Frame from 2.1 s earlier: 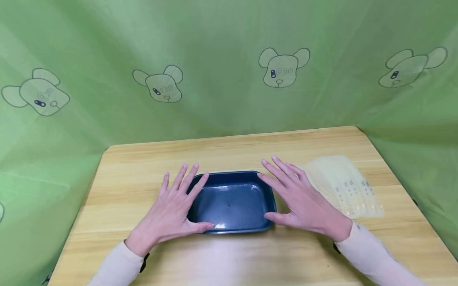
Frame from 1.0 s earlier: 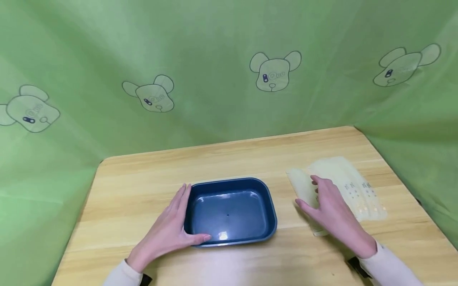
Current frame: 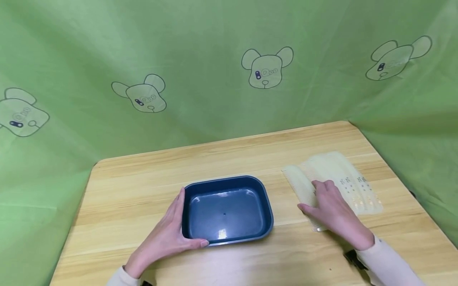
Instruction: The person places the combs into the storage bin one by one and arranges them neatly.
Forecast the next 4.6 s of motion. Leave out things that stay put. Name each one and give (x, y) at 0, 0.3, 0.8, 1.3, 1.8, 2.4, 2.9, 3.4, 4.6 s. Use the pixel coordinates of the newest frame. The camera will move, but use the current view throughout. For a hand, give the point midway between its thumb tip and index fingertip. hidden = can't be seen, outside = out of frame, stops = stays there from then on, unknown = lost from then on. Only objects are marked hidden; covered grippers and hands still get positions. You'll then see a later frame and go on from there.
translucent cream comb: (303, 196) (305, 195) (303, 194) (299, 193) (290, 191) (274, 193) (257, 196) (242, 204) (228, 217)
right hand: (316, 191) (316, 190) (318, 186) (313, 179) (304, 181) (294, 186) (278, 190) (262, 196) (242, 207)

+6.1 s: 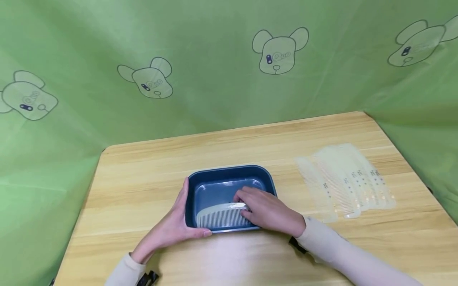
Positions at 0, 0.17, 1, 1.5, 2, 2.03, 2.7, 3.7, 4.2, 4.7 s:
right hand: (249, 207) (249, 207) (250, 204) (257, 198) (275, 189) (276, 189) (294, 186) (324, 183) (331, 185) (332, 189)

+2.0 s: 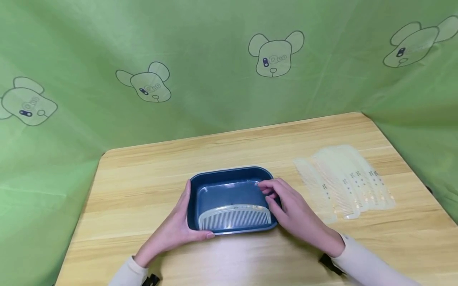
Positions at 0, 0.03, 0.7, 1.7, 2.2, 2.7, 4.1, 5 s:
right hand: (274, 190) (275, 191) (293, 188) (322, 184) (330, 186) (331, 190) (322, 190) (326, 182)

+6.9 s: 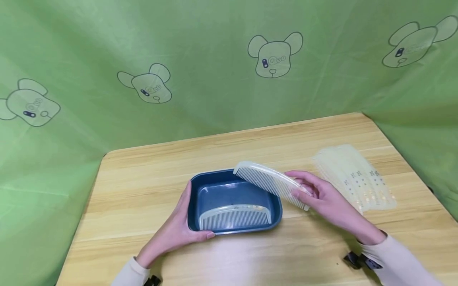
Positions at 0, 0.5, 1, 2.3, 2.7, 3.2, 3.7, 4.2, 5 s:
translucent cream comb: (272, 183) (259, 194) (247, 196) (238, 212) (236, 212) (235, 216) stops
right hand: (299, 182) (285, 190) (273, 192) (261, 203) (262, 204) (260, 206) (259, 209) stops

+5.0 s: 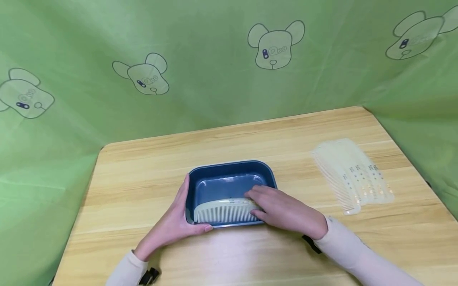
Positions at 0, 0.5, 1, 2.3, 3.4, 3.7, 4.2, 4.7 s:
right hand: (258, 204) (257, 201) (259, 199) (288, 194) (321, 188) (329, 186) (340, 188) (348, 187)

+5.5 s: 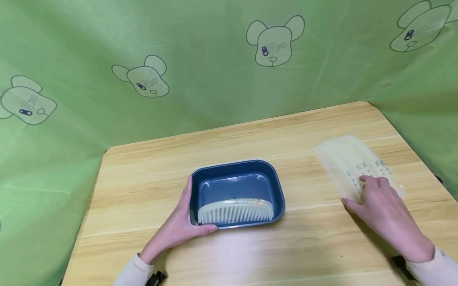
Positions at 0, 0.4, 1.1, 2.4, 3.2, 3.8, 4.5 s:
translucent cream comb: (340, 176) (335, 175) (332, 175) (323, 176) (319, 164) (300, 164) (276, 174)
right hand: (362, 188) (362, 190) (359, 192) (354, 183) (355, 174) (337, 171) (315, 177)

